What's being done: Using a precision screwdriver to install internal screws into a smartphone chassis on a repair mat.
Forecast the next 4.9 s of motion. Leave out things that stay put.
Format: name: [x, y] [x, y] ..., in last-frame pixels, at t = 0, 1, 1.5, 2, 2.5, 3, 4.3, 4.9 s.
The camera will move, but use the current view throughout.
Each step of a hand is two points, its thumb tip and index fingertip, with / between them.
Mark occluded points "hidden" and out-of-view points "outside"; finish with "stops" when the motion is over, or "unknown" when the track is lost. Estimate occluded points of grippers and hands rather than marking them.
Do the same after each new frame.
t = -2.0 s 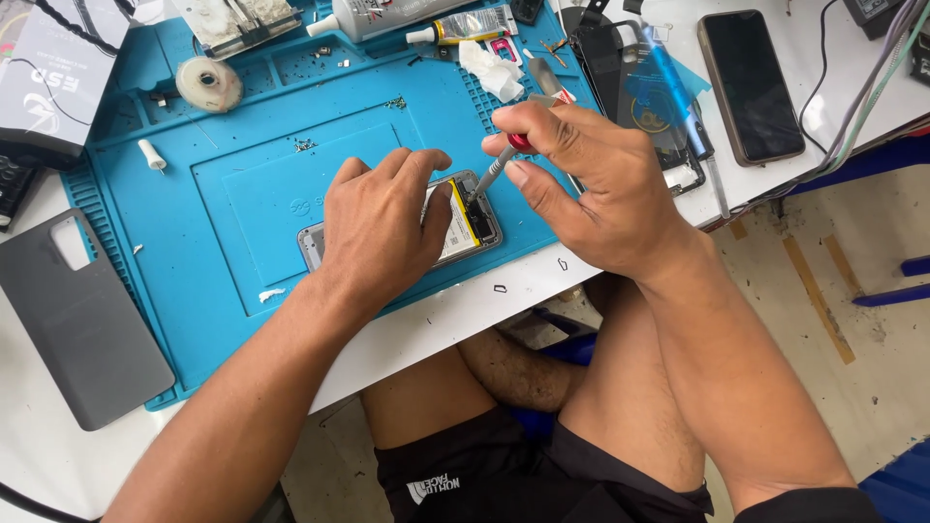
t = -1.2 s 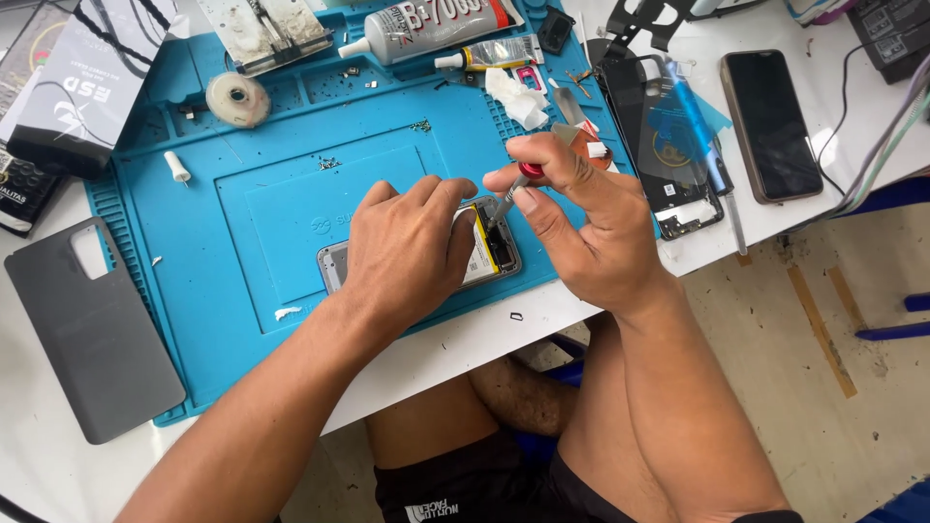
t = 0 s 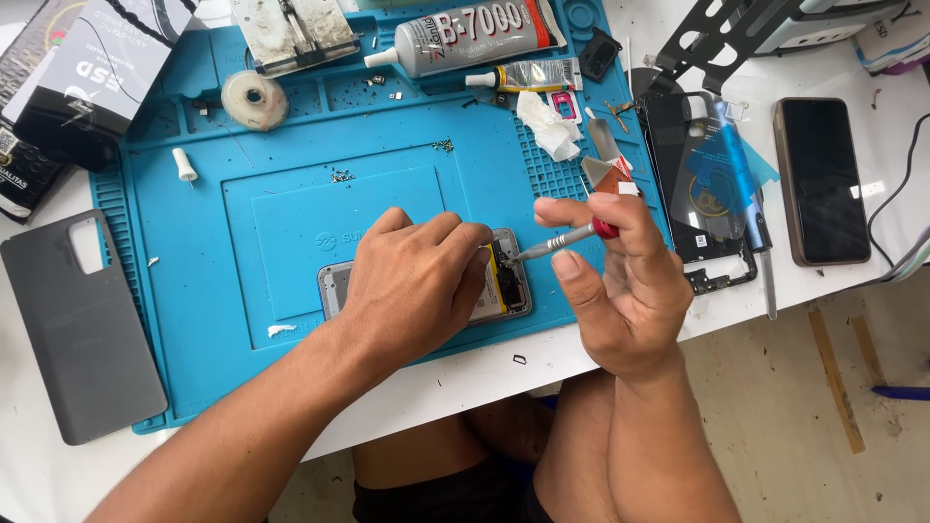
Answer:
silver precision screwdriver with red cap: [559, 243] [560, 252] [571, 244] [563, 247] [565, 249] [569, 249] [562, 246] [614, 227]
left hand: [479, 247]/[485, 242] [481, 252]/[468, 261] [489, 246]/[480, 252] [487, 261]/[493, 242] [497, 255]/[481, 265] [492, 257]/[496, 258] [490, 249]/[486, 252] [486, 246]/[494, 250]
right hand: [562, 259]/[588, 204] [541, 262]/[588, 225] [556, 252]/[604, 214] [563, 256]/[597, 214] [561, 260]/[595, 217] [564, 262]/[596, 220] [555, 258]/[587, 214] [598, 234]/[697, 183]

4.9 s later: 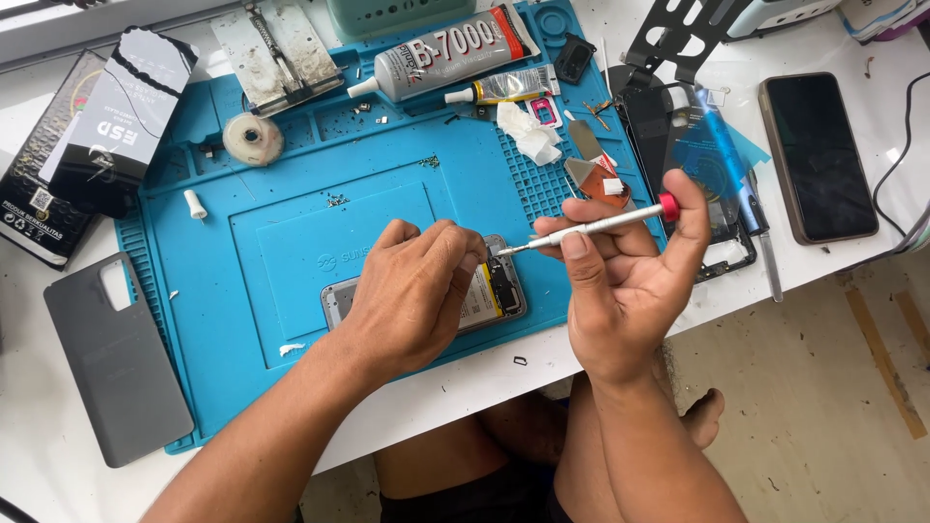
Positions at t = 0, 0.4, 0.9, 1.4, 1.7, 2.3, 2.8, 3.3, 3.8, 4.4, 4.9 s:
silver precision screwdriver with red cap: [589, 228] [583, 229] [582, 240] [579, 243] [570, 255] [545, 268] [548, 256] [545, 263] [552, 259] stops
left hand: [466, 258]/[476, 261] [469, 257]/[479, 261] [466, 260]/[477, 265] [468, 260]/[482, 254] [461, 262]/[483, 247] stops
right hand: [573, 237]/[666, 178] [567, 239]/[656, 181] [557, 254]/[649, 200] [562, 256]/[647, 196] [551, 271]/[605, 205] [529, 283]/[566, 228] [517, 274]/[563, 223] [527, 289]/[562, 225] [537, 274]/[562, 223] [527, 272]/[561, 216] [521, 271]/[569, 218]

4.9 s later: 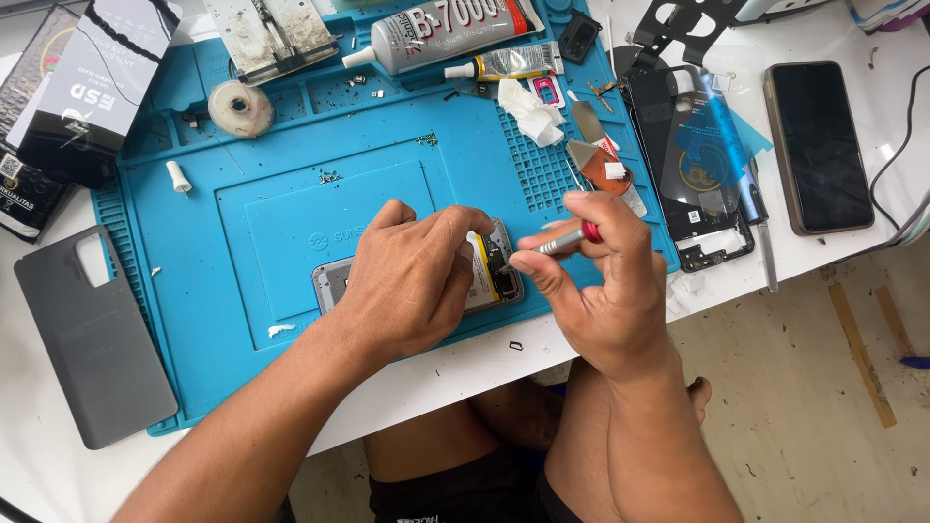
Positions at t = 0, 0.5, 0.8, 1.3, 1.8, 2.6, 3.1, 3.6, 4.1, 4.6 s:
silver precision screwdriver with red cap: [555, 244] [554, 246] [553, 244] [556, 244] [563, 240] [598, 235] [597, 235] [602, 237] [593, 238] [594, 239]
left hand: [457, 250]/[486, 234] [459, 248]/[485, 233] [479, 272]/[485, 258] [480, 267]/[486, 272] [480, 260]/[480, 267] [479, 261]/[493, 261] stops
right hand: [519, 259]/[572, 205] [523, 262]/[565, 210] [534, 255]/[564, 205] [535, 258]/[570, 203] [530, 257]/[580, 195] [581, 238]/[650, 184] [582, 240]/[647, 186] [587, 242]/[648, 181] [579, 242]/[631, 184] [580, 244]/[633, 185]

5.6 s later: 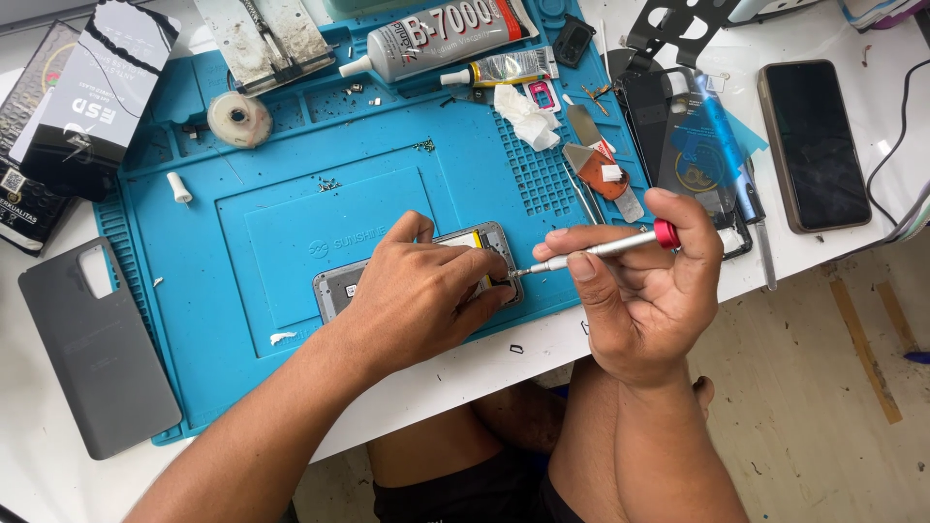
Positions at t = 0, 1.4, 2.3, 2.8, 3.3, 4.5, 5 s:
silver precision screwdriver with red cap: [596, 253] [588, 252] [578, 247] [548, 257] [558, 238] stops
left hand: [513, 289]/[491, 278] [509, 288]/[495, 267] [506, 285]/[496, 264] [506, 286]/[493, 266] [507, 290]/[493, 263] [505, 288]/[493, 260] [504, 286]/[499, 251]
right hand: [580, 258]/[642, 200] [574, 257]/[630, 203] [564, 251]/[609, 199] [518, 272]/[556, 230] [544, 248]/[572, 191] [545, 248]/[572, 193] [537, 252]/[567, 191]

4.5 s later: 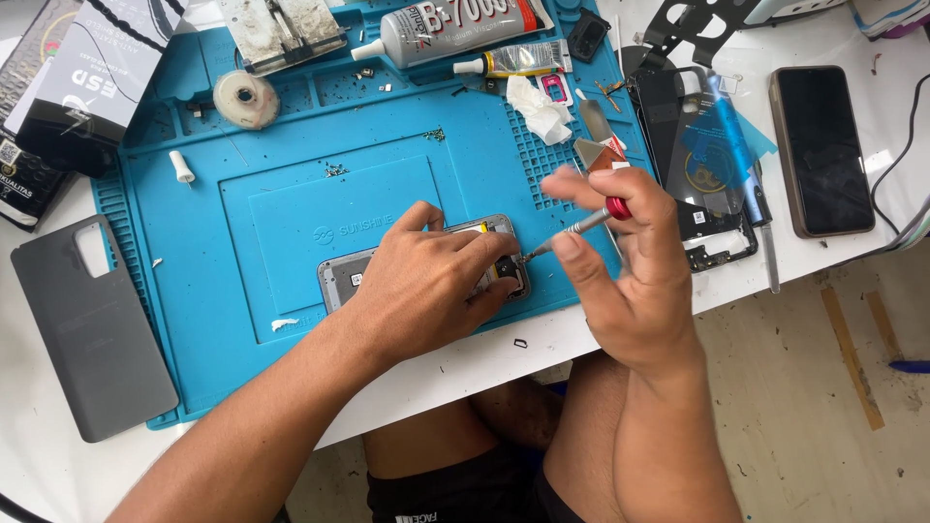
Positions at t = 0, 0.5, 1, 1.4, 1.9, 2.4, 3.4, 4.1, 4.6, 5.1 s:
silver precision screwdriver with red cap: [575, 230] [567, 233] [562, 232] [573, 233] [591, 231] [595, 231] [617, 231] [614, 236] [607, 239] [586, 229]
left hand: [514, 281]/[503, 253] [513, 279]/[509, 243] [512, 278]/[512, 239] [514, 279]/[507, 244] [510, 265]/[501, 258] [494, 257]/[494, 261] [514, 265]/[493, 265] [506, 263]/[504, 257] [510, 269]/[507, 252] [501, 268]/[514, 235]
right hand: [561, 241]/[592, 186] [551, 245]/[585, 184] [547, 252]/[580, 182] [545, 252]/[592, 192] [563, 248]/[633, 176] [563, 249]/[635, 182] [590, 244]/[683, 180] [585, 249]/[675, 184] [579, 253]/[662, 192] [564, 239]/[623, 185]

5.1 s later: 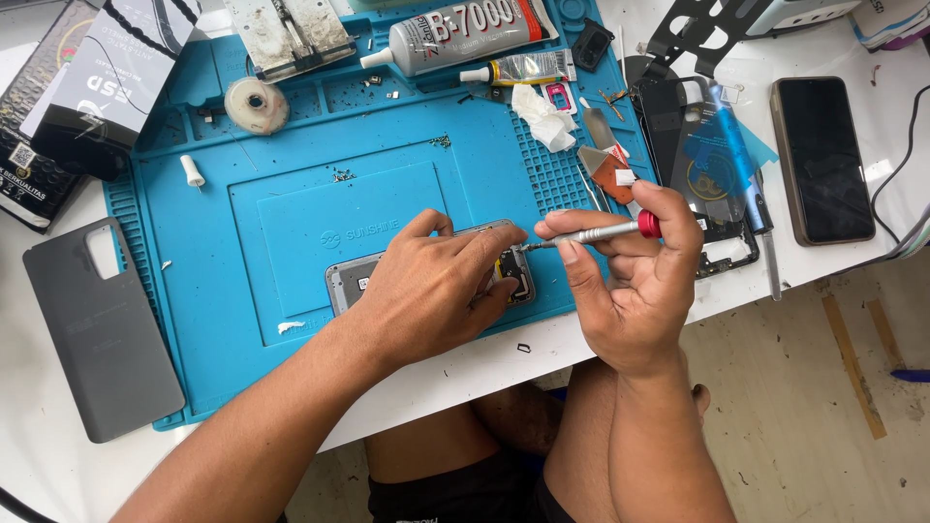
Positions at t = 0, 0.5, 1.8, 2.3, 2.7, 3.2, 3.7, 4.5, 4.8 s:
silver precision screwdriver with red cap: [590, 235] [587, 236] [579, 223] [581, 228] [572, 229] [572, 229] [567, 230] [581, 226] [591, 232]
right hand: [567, 245]/[627, 192] [564, 246]/[622, 196] [555, 232]/[607, 180] [573, 236]/[611, 187] [549, 242]/[600, 187] [559, 244]/[598, 187] [551, 245]/[588, 192] [556, 240]/[611, 175] [568, 247]/[631, 182]

